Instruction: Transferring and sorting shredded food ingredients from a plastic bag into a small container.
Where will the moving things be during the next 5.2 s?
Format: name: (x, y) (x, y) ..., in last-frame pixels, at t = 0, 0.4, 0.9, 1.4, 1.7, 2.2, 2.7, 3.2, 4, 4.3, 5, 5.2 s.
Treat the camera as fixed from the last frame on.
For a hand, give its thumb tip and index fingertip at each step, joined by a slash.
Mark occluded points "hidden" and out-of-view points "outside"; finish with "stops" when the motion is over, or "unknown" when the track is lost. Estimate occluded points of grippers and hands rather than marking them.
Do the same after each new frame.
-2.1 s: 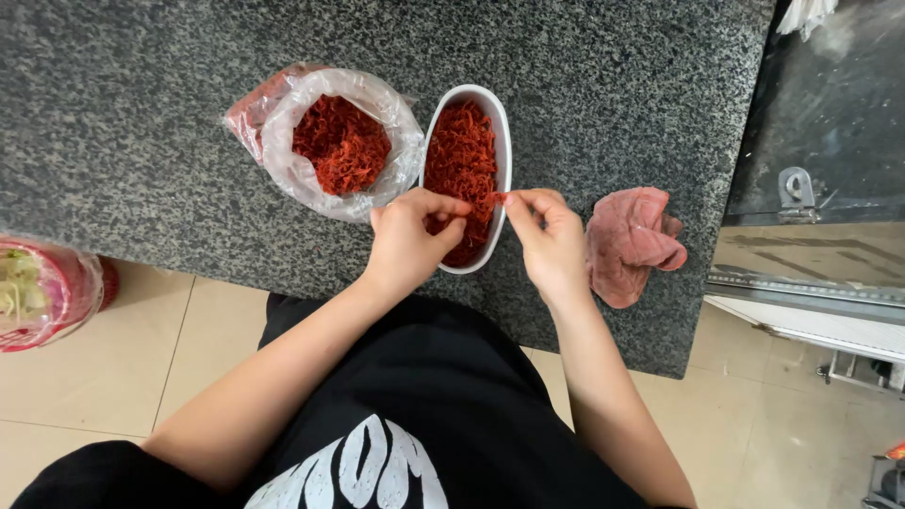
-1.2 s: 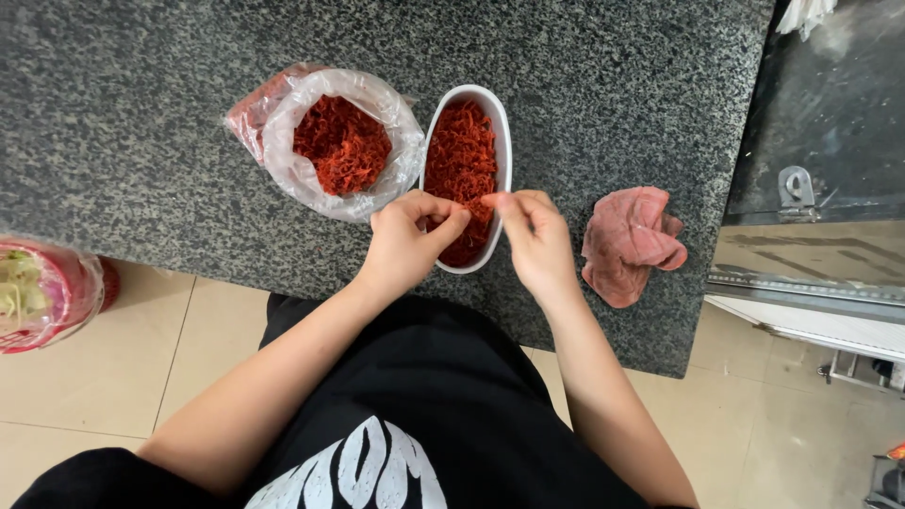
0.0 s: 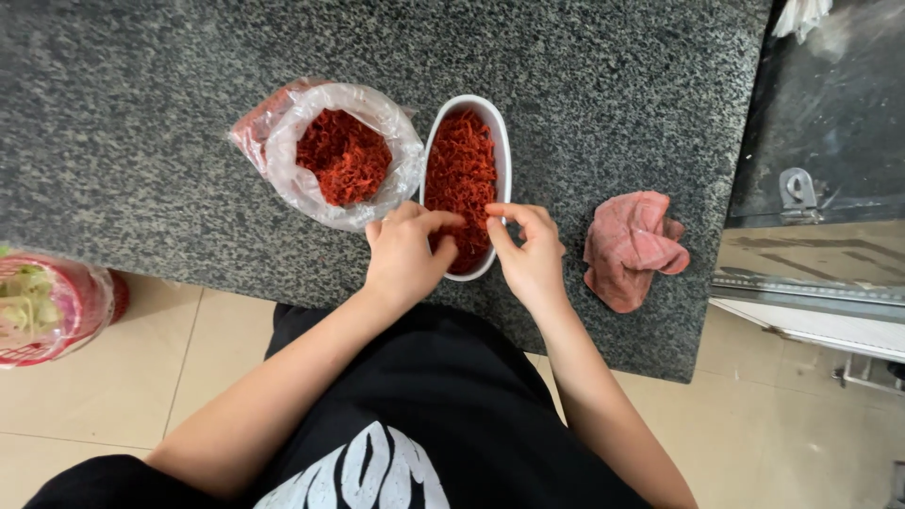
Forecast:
clump of red shredded food: hidden hidden hidden (369, 203) (432, 203) (474, 207) (473, 208) (476, 213) (473, 211) (469, 211) (466, 215) (473, 222)
left hand: (451, 242)/(458, 226) (396, 209)/(389, 188) (331, 207)/(316, 173) (335, 198)/(317, 173) (365, 207)/(363, 185) (458, 204)/(458, 202) (459, 209)/(456, 207) (469, 220)/(467, 219) (463, 224)/(460, 212) (465, 223)/(454, 221) (461, 224)/(451, 226) (466, 232)/(457, 230)
right hand: (492, 222)/(493, 208) (480, 222)/(481, 211) (354, 204)/(363, 170) (374, 216)/(383, 209) (445, 215)/(448, 210) (490, 220)/(487, 211) (488, 218)/(486, 207) (482, 216)/(486, 211) (483, 217)/(485, 207) (478, 218)/(475, 207) (470, 223)/(477, 215) (481, 222)/(485, 215)

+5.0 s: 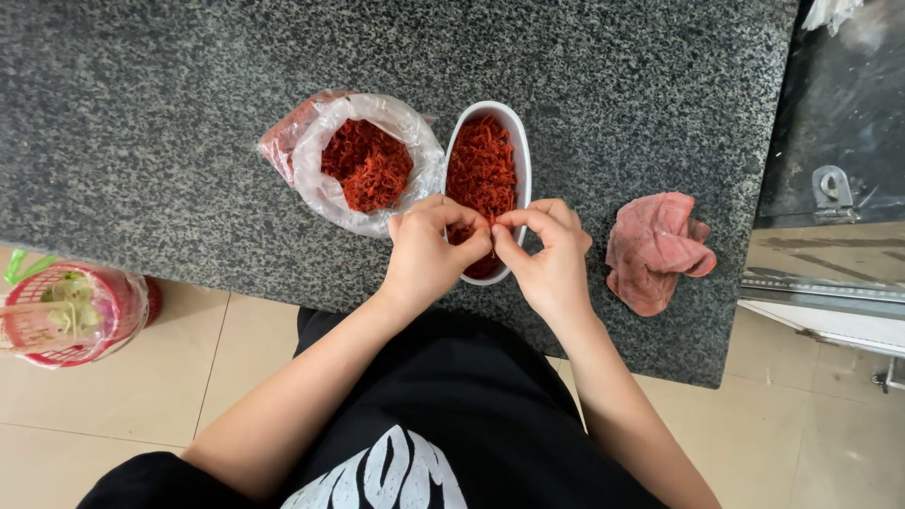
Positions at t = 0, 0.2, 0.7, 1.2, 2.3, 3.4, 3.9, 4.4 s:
left hand: (487, 233)/(478, 235) (493, 241)/(484, 238) (475, 235)/(479, 229) (464, 236)/(472, 220) (426, 276)/(418, 273) (347, 206)/(330, 183) (351, 212)/(325, 174) (353, 216)/(337, 186)
right hand: (497, 231)/(504, 224) (508, 231)/(512, 223) (506, 231)/(511, 226) (506, 241)/(500, 224) (506, 240)/(507, 228) (356, 182)/(342, 165) (386, 191)/(397, 183) (431, 229)/(440, 200)

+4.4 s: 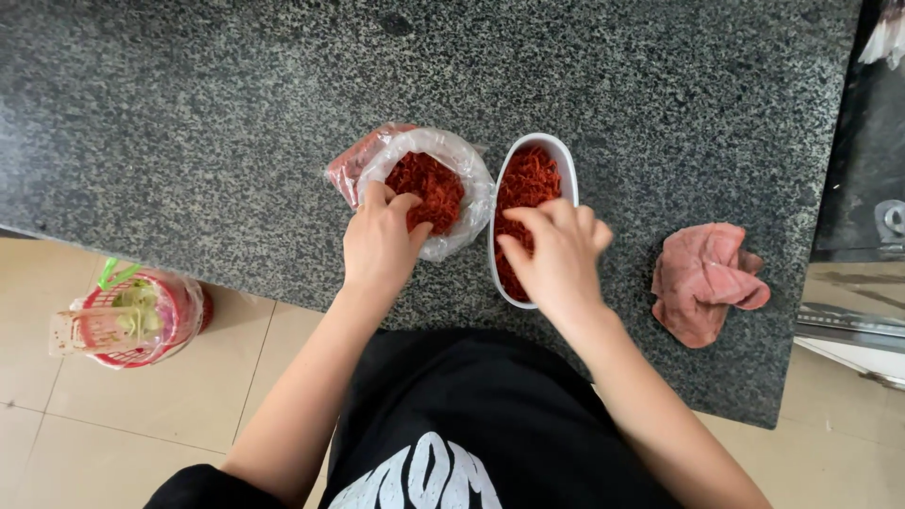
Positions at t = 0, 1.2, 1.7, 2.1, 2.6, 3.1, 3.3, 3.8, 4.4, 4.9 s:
clump of red shredded food: hidden (390, 203) (385, 185) (418, 175) (430, 185) (542, 218) (559, 227) (564, 233) (587, 230) (579, 237)
left hand: (427, 230)/(413, 202) (392, 218)/(375, 206) (367, 198)/(377, 194) (391, 184)/(406, 204) (404, 191)/(406, 221) (454, 215)/(428, 206) (466, 206)/(440, 187) (551, 241)/(551, 235) (532, 226)/(538, 226) (552, 248)/(551, 239)
right hand: (501, 243)/(511, 216) (431, 235)/(442, 209) (443, 222)/(450, 188) (441, 220)/(445, 201) (449, 218)/(455, 206) (549, 229)/(543, 225) (571, 235)/(556, 231) (576, 239)/(557, 237) (596, 244)/(593, 237) (598, 248)/(589, 237)

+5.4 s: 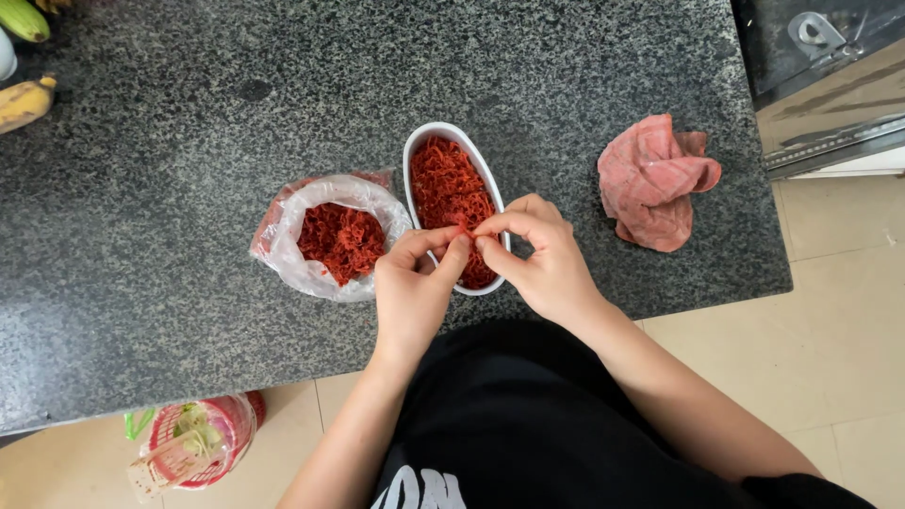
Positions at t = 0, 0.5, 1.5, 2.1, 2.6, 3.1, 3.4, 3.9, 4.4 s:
left hand: (463, 242)/(460, 233) (458, 240)/(460, 239) (463, 245)/(470, 243) (466, 248)/(464, 244) (464, 249)/(466, 247) (457, 246)/(456, 237) (442, 244)/(432, 238) (299, 288)/(290, 280) (354, 247)/(334, 236)
right hand: (483, 244)/(482, 232) (479, 249)/(473, 237) (494, 232)/(495, 224) (482, 249)/(483, 239) (495, 232)/(497, 223) (485, 241)/(493, 229) (482, 249)/(483, 238) (486, 246)/(475, 233) (476, 252)/(472, 233)

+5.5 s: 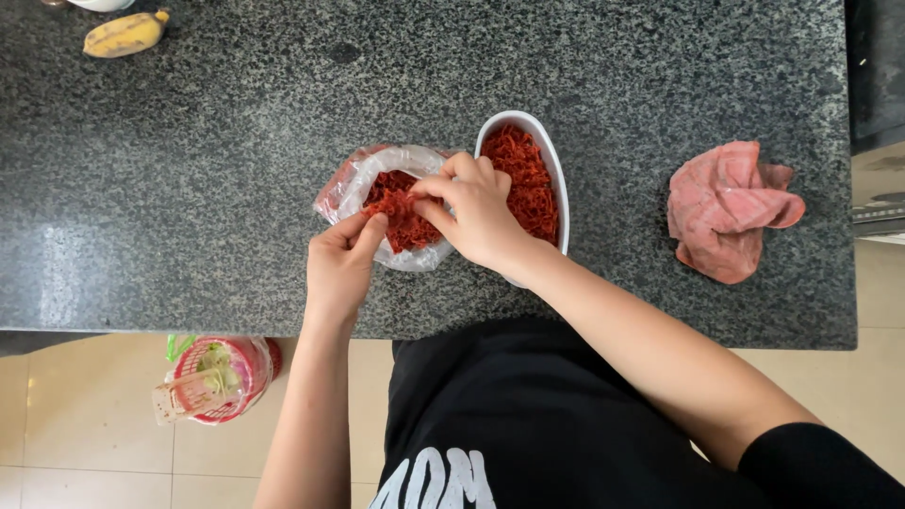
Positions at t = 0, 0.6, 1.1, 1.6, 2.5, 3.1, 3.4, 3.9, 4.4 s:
clump of red shredded food: (394, 208) (393, 201) (412, 205) (418, 198) (431, 186) (453, 212) (508, 219) (565, 225) (565, 226)
left hand: (379, 217)/(386, 212) (378, 214)/(387, 208) (395, 210)/(412, 207) (418, 220)/(427, 207) (389, 224)/(400, 232) (449, 230)/(435, 215) (476, 229)/(470, 222) (520, 234)/(511, 229) (526, 232)/(534, 220)
right hand: (421, 213)/(410, 194) (417, 209)/(415, 192) (423, 210)/(423, 204) (436, 195)/(426, 195) (452, 189)/(462, 206) (467, 220)/(469, 212) (528, 228)/(531, 219) (578, 236)/(580, 226) (582, 238)/(584, 230)

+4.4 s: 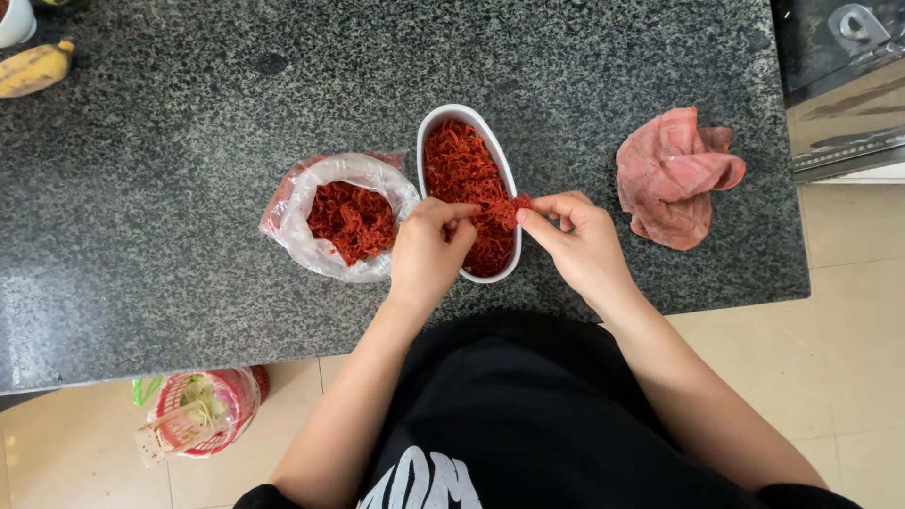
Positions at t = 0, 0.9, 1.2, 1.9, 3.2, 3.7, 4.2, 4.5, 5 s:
clump of red shredded food: (505, 211) (522, 200) (510, 203) (498, 213) (498, 211) (488, 216) (513, 208) (512, 211) (494, 218)
left hand: (466, 224)/(473, 210) (480, 233)/(477, 225) (476, 230)/(478, 212) (490, 225)/(485, 213) (483, 229)/(478, 217) (464, 218)/(467, 227) (478, 234)/(471, 230) (474, 237)/(466, 220) (485, 230)/(477, 212)
right hand: (523, 220)/(525, 210) (530, 207)/(533, 196) (522, 213)/(527, 203) (506, 228)/(511, 215) (513, 218)/(508, 213) (509, 219)/(507, 214) (523, 211)/(508, 213) (519, 217)/(506, 211) (498, 234)/(498, 219)

